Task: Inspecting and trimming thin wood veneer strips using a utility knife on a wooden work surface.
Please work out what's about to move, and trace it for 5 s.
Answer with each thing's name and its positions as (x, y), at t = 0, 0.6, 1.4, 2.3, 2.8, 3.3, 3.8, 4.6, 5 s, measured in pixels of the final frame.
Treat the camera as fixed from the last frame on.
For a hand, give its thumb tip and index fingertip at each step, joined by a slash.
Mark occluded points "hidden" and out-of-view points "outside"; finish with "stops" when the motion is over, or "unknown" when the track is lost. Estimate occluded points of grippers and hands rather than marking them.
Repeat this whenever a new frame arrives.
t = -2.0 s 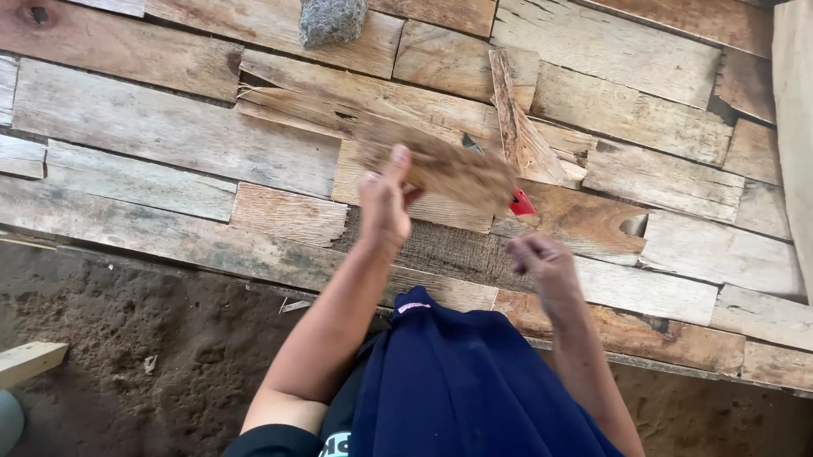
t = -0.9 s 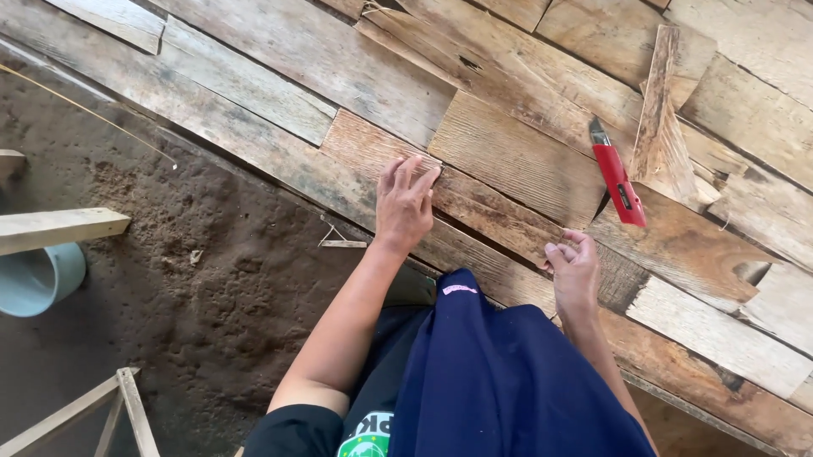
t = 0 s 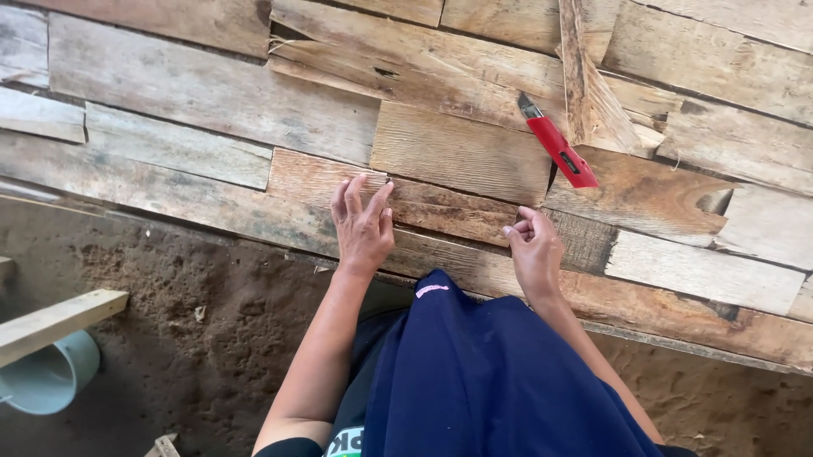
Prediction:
red utility knife: (556, 143) (556, 143) (556, 143) (548, 142) (544, 141) (529, 205) outside outside outside
tapered brown veneer scrap: (584, 83) (584, 83) (583, 84) (510, 88) (417, 159) (465, 164) outside outside outside
left hand: (388, 210)/(392, 185) (397, 204)/(400, 176) (468, 211)/(472, 177) (490, 188)/(472, 128) (434, 146)/(447, 147) (499, 165)/(518, 176) (683, 258)/(687, 257) outside outside
right hand: (506, 228)/(520, 209) (497, 239)/(508, 215) (558, 134)/(585, 129) (520, 144)/(529, 95) (539, 162)/(554, 138) (505, 223)/(521, 201) outside outside outside

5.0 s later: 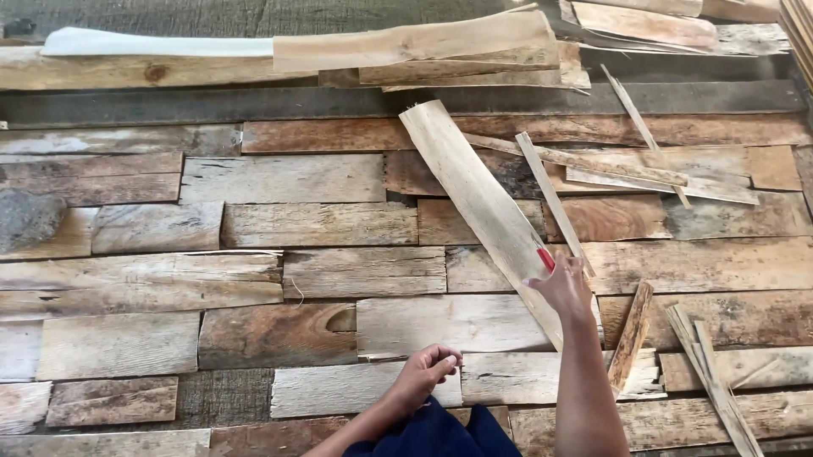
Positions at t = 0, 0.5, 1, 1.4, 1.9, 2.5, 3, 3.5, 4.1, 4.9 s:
red utility knife: (546, 260) (565, 254) (519, 333) (491, 328) (447, 311) (450, 293) (444, 286) (449, 292) hidden hidden
wide pale veneer sheet: (489, 216) (495, 219) (414, 313) (386, 318) (404, 305) (422, 307) (423, 304) (432, 308) stops
long tan veneer strip: (413, 43) (413, 43) (413, 43) (413, 43) (413, 43) (413, 43) (413, 43) (413, 43) (414, 36) (434, 20)
olive-brown rectangular veneer piece: (457, 69) (457, 69) (457, 69) (457, 69) (457, 69) (457, 69) (457, 69) (457, 69) (462, 59) (478, 48)
left hand: (454, 360)/(461, 360) (454, 352)/(462, 351) (385, 313)/(386, 312) (361, 328)/(360, 340) (384, 323)/(382, 334) (391, 322)/(414, 331) (399, 325)/(414, 336) (383, 207)/(392, 211) (320, 57)/(329, 42) (341, 54)/(346, 32)
right hand: (524, 280)/(559, 250) (540, 276)/(557, 269) (498, 351)/(508, 346) (468, 329)/(483, 323) (442, 318)/(452, 292) (449, 299)/(456, 274) (443, 295)/(450, 273) (440, 226)/(444, 217) (455, 74)/(449, 66) (455, 69)/(443, 49)

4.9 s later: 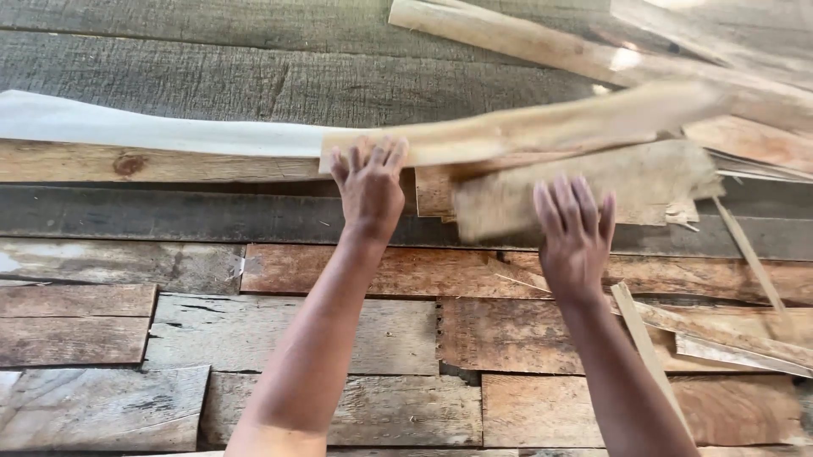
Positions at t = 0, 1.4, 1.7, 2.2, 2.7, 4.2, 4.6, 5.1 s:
olive-brown rectangular veneer piece: (584, 188) outside outside outside outside outside outside outside
left hand: (389, 170)/(401, 144) outside outside outside outside outside outside outside
right hand: (552, 214)/(539, 188) outside outside outside outside outside outside outside

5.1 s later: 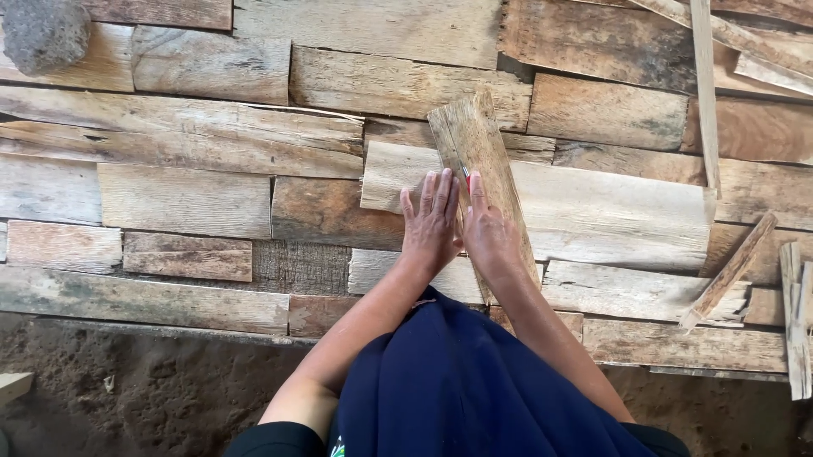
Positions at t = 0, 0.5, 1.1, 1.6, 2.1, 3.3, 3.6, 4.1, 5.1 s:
red utility knife: (469, 184) (475, 209) (468, 217) (472, 218) (472, 208) (483, 231) (487, 241) (495, 259) hidden
left hand: (459, 244)/(456, 182) (466, 243)/(455, 182) (475, 244)/(457, 180) (472, 245)/(456, 181) (473, 247)/(456, 184) (474, 250)/(457, 182) (476, 250)/(471, 186) stops
right hand: (470, 213)/(480, 174) (474, 229)/(485, 195) (479, 232)/(485, 193) (482, 232)/(485, 194) (482, 223)/(485, 185) (486, 258)/(491, 221) (492, 272)/(496, 232) (500, 294)/(500, 253) (509, 352)/(510, 305)

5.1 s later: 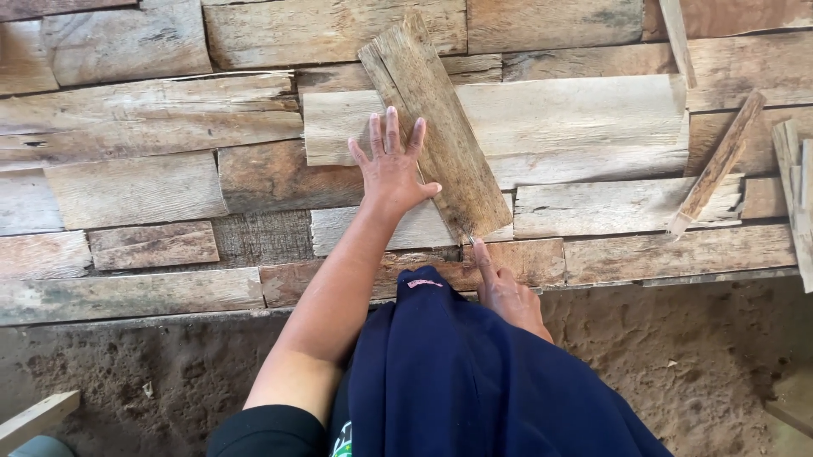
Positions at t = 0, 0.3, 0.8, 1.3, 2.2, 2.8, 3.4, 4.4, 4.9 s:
red utility knife: hidden hidden (543, 176) (551, 207) (551, 207) (553, 179) (425, 142) hidden hidden
olive-brown rectangular veneer piece: (436, 131) (435, 130) (434, 134) (442, 114) (483, 104) (421, 111) (416, 103) stops
left hand: (437, 191)/(421, 123) (436, 191)/(420, 123) (437, 192)/(408, 121) (442, 164)/(389, 128) (444, 143)/(449, 161) (428, 160)/(393, 127) (437, 175)/(396, 107) (437, 181)/(404, 104) (437, 180)/(405, 106)
right hand: (485, 287)/(480, 240) (491, 296)/(486, 249) (535, 194)/(553, 169) (485, 159)/(482, 153) (467, 163)/(470, 150) (554, 197)/(565, 176) (438, 162)/(432, 124) (445, 186)/(441, 155) (468, 206)/(457, 174)

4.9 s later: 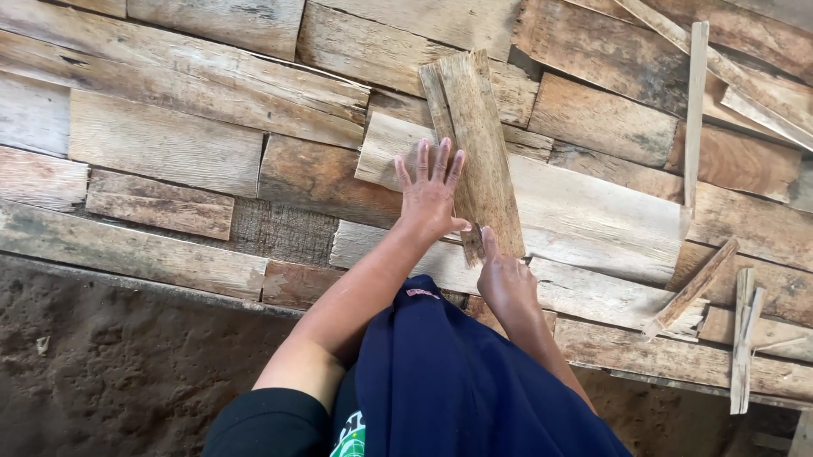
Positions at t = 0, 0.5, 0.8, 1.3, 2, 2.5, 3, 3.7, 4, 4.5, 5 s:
red utility knife: hidden hidden hidden (498, 283) hidden hidden hidden (533, 264) (571, 291) (562, 291) (552, 291)
olive-brown rectangular veneer piece: (473, 157) (472, 159) (472, 157) (472, 163) (473, 157) (471, 157) (471, 156) (473, 163) (473, 164) (574, 140) (506, 181)
left hand: (467, 228)/(461, 155) (466, 228)/(468, 159) (468, 228)/(468, 157) (466, 230)/(468, 160) (465, 229)/(464, 159) (464, 227)/(464, 157) (467, 226)/(465, 157) (465, 231)/(464, 158) (466, 234)/(462, 158) (466, 232)/(457, 157) (434, 226)/(442, 199)
right hand: (496, 263)/(491, 231) (493, 272)/(491, 240) (498, 294)/(495, 256) (499, 302)/(501, 265) (481, 246)/(485, 214) (491, 272)/(490, 240) (487, 288)/(489, 250) (534, 281)/(542, 250) (527, 242)/(539, 227) (545, 237)/(552, 225) (458, 236)/(463, 215)

